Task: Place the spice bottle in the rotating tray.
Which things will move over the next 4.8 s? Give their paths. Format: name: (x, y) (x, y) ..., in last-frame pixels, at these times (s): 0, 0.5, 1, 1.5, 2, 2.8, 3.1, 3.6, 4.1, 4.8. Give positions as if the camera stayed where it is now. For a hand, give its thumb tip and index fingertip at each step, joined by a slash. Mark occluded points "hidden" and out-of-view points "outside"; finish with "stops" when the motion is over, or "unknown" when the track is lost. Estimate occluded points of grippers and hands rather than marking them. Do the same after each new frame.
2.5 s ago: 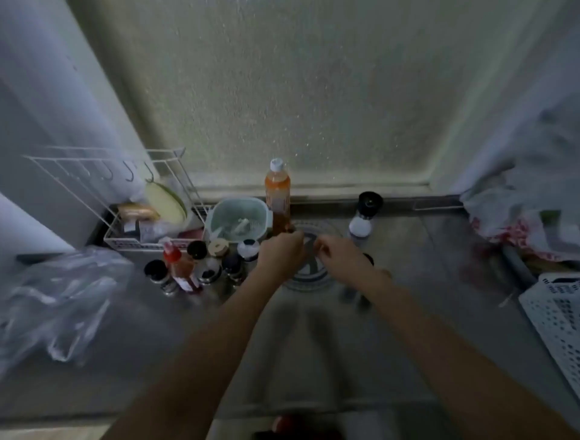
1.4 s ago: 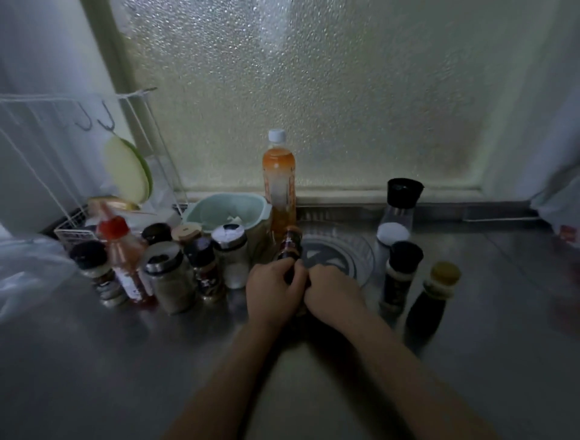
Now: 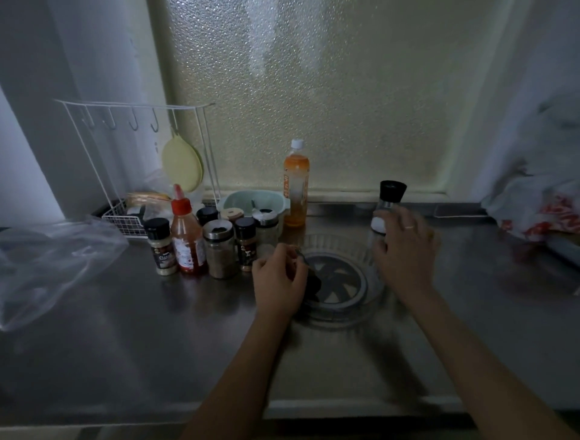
black-capped bottle of red spice: (301, 274) (323, 266) (323, 259) (309, 238) (308, 239) (316, 237) (327, 229) (331, 226) (325, 236) (319, 236)
black-capped bottle of pale spice: hidden (378, 215) (359, 228) (348, 247) (353, 238) (353, 238) (353, 238) (353, 238) (353, 238) (354, 276)
dark sauce bottle with yellow cap: (419, 255) (419, 255) (419, 255) (419, 255) (415, 249) (337, 244) stops
glass salt grinder with black top: (387, 206) (387, 206) (387, 206) (387, 206) (387, 206) (387, 206) (387, 206) (381, 203) (364, 202) (345, 217)
left hand: (300, 256)/(297, 261) (309, 277)/(331, 245) (314, 269)/(318, 242) (317, 256)/(304, 241) (319, 259)/(307, 235) (339, 276)/(315, 212) (349, 263)/(322, 207) (349, 262)/(323, 206) (342, 257)/(319, 208) (339, 256)/(306, 213)
right hand: (379, 239)/(379, 219) (368, 213)/(380, 193) (358, 213)/(368, 196) (346, 237)/(354, 212) (407, 239)/(438, 222) (365, 227)/(363, 215) (392, 196)/(397, 178) (374, 201)/(390, 195) (359, 200)/(379, 185) (383, 272)/(358, 263)

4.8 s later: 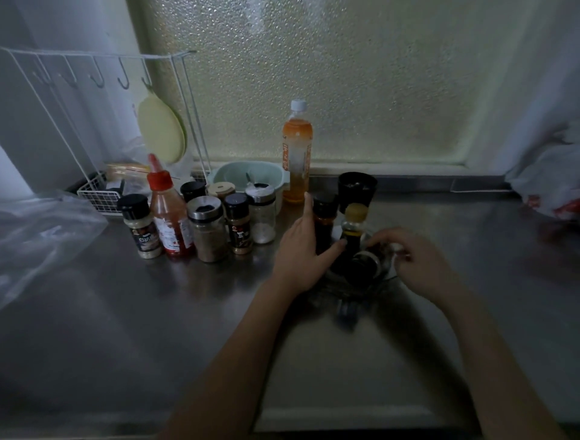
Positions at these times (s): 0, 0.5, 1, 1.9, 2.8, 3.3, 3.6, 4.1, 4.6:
black-capped bottle of red spice: (324, 222) (323, 223) (322, 188) stops
black-capped bottle of pale spice: (364, 265) (367, 238) (375, 214) stops
steel-lidded jar of brown spice: (208, 230) (208, 230) (208, 230) (218, 224) (288, 215) (319, 230) (318, 230) (310, 221) (310, 221)
steel-lidded jar of white seasoning: (261, 214) (261, 214) (261, 214) (277, 232) (351, 250) (348, 247) stops
black-capped bottle of brown spice: (238, 224) (238, 224) (238, 224) (253, 253) (372, 262) (366, 266) (445, 215) (377, 254) (377, 254)
left hand: (346, 239)/(308, 188) (324, 245)/(305, 196) (220, 225)/(190, 196) (235, 216)/(205, 198) (297, 207)/(273, 184) (335, 230)/(314, 204) (332, 254)/(308, 214) (285, 230)/(273, 204) (181, 206)/(111, 200)
right hand: (396, 257)/(367, 247) (362, 249)/(367, 239) (268, 240)/(261, 204) (235, 246)/(244, 219) (346, 250)/(363, 233) (344, 249)/(361, 235) (448, 184)/(466, 193) (409, 202)/(402, 194) (218, 219)/(213, 189)

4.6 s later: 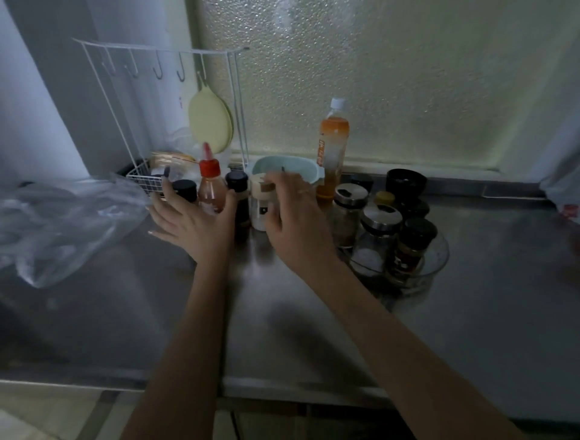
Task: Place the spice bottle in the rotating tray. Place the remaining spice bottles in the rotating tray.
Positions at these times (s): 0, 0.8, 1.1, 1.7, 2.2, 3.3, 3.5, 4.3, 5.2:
clear round rotating tray: (397, 256) (397, 256) (397, 256) (397, 256) (397, 256) (397, 256) (397, 256) (397, 256) (389, 265)
red-nozzle sauce squeeze bottle: (212, 191) (218, 204) (218, 206) (353, 197) (363, 206) (406, 205) stops
black-capped bottle of pale spice: (185, 195) (191, 187) (188, 190) (324, 168) (333, 182) (346, 201) (358, 218) (352, 216) (335, 221)
black-capped bottle of pale spice: (238, 198) (236, 189) (242, 194) (491, 183) (468, 210) hidden hidden (466, 208) (497, 247)
salt dispenser with beige lid: (262, 201) (255, 210) (259, 225) (480, 240) (469, 251) (460, 235) (449, 245) (411, 277) (411, 277)
left hand: (229, 193)/(167, 183) (237, 198)/(217, 179) (235, 197)/(216, 181) (371, 189)/(352, 168) (383, 195)/(357, 179) (356, 198)/(342, 165) (368, 218)/(359, 185) (364, 231)/(360, 193) (338, 243)/(332, 218)
right hand: (270, 205)/(267, 177) (233, 179)/(237, 163) (233, 191)/(246, 170) (468, 153)/(495, 129) (437, 201)/(447, 185) (443, 179)/(449, 191) (435, 191)/(430, 203) (432, 216)/(424, 206) (435, 252)/(433, 235)

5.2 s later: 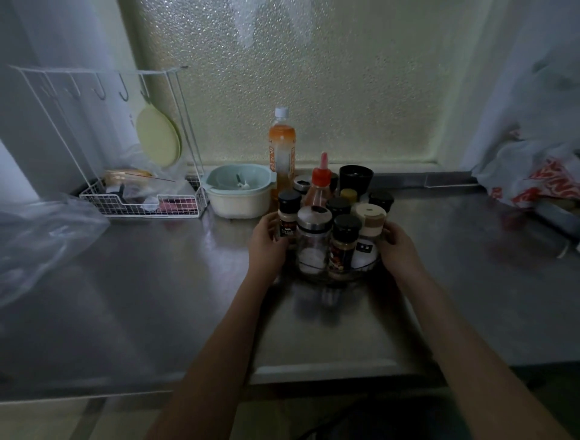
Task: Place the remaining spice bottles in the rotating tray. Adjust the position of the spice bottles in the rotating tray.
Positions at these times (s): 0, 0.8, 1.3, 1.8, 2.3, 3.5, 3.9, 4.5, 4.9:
clear round rotating tray: (332, 254) (329, 270) stops
glass salt grinder with black top: (355, 182) (355, 182) (355, 182) (355, 182) (355, 182) (355, 182) (355, 182) (363, 191) (370, 174)
steel-lidded jar of white seasoning: (313, 239) (313, 239) (313, 239) (313, 239) (278, 231) (283, 207) (286, 196) stops
black-capped bottle of pale spice: (288, 218) (288, 218) (284, 211) (264, 208) (245, 206) (264, 224) (264, 217) (270, 225) (266, 222)
left hand: (289, 240)/(282, 218) (285, 249)/(286, 237) (295, 246)/(293, 221) (282, 204)/(280, 199) (253, 198)/(258, 199) (279, 232)/(273, 225) (285, 217)/(273, 210) (290, 227)/(273, 223) (287, 224)/(274, 218)
right hand: (376, 239)/(374, 224) (379, 248)/(381, 239) (394, 166)/(385, 160) (335, 155)/(331, 155) (268, 237)/(257, 208) (292, 205)/(288, 180) (356, 162)/(362, 174) (351, 201)/(354, 187) (365, 154)/(385, 140)

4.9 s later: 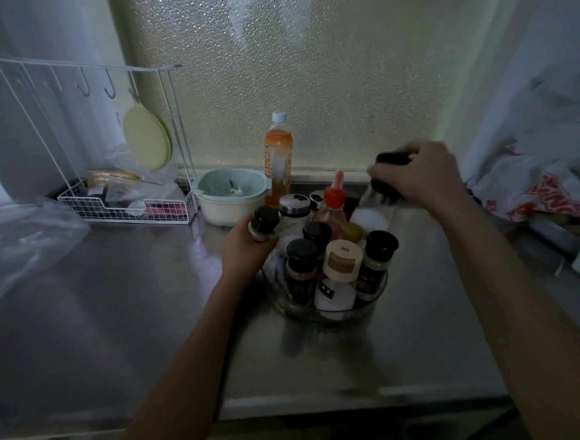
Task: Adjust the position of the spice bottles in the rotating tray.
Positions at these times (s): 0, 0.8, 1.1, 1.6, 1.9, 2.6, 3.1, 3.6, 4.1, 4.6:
black-capped bottle of red spice: (354, 216) (354, 216) (354, 216) (354, 216) (359, 221) (382, 266) stops
glass salt grinder with black top: (381, 193) (273, 221) (275, 237) (291, 206) stops
red-nozzle sauce squeeze bottle: (332, 211) (332, 211) (332, 211) (332, 211) (332, 211) (336, 220) stops
black-capped bottle of pale spice: (260, 231) (227, 225) (238, 222) (245, 231) (250, 238) (254, 236) stops
salt dispenser with beige lid: (338, 279) (338, 279) (338, 279) (338, 279) (338, 279) (338, 279) (338, 279) (307, 275) (307, 277) (404, 186)
left hand: (283, 236)/(268, 228) (248, 227)/(243, 232) (260, 220)/(253, 230) (267, 240)/(262, 238) (274, 256)/(272, 241) (275, 244)/(271, 235) (275, 240)/(272, 234) (279, 244)/(273, 234) (274, 244)/(272, 237) (273, 245)/(271, 238)
right hand: (368, 165)/(388, 151) (246, 195)/(259, 178) (251, 227)/(265, 203) (381, 175)/(370, 162) (346, 218)/(350, 200) (328, 205)/(327, 193) (332, 212)/(339, 210) (292, 268)/(304, 227) (288, 287)/(299, 240) (393, 179)/(415, 148)

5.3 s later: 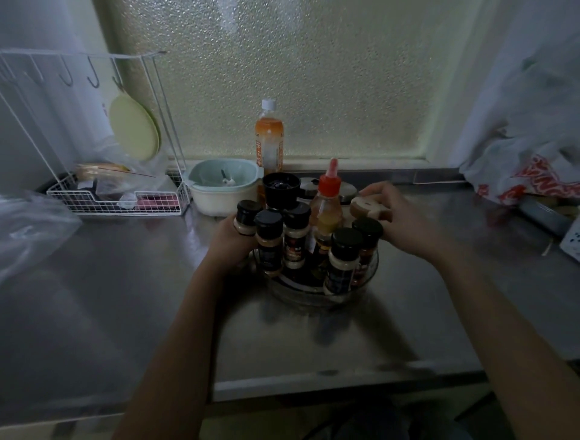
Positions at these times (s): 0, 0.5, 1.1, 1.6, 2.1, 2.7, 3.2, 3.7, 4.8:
black-capped bottle of red spice: (365, 243) (365, 243) (336, 249) (323, 226) stops
dark sauce bottle with yellow cap: (324, 245) (324, 245) (324, 245) (324, 245) (324, 245) (324, 245) (324, 245) (308, 247) (341, 263)
red-nozzle sauce squeeze bottle: (326, 209) (326, 209) (326, 209) (326, 209) (341, 177) (368, 234) (350, 243) (343, 261) hidden
salt dispenser with beige lid: (364, 214) hidden hidden hidden (364, 228) hidden hidden hidden hidden
left hand: (270, 232)/(264, 226) (271, 230)/(264, 226) (266, 232)/(264, 225) (268, 232)/(263, 223) (265, 229)/(263, 220) (262, 224)/(260, 218) stops
right hand: (359, 224)/(360, 194) (343, 189)/(351, 188) (337, 210)/(337, 223) (341, 192)/(347, 202) (340, 139)/(348, 143) (362, 193)/(371, 193) (334, 214)/(352, 203) (290, 216)/(306, 208) (336, 220)/(337, 216)

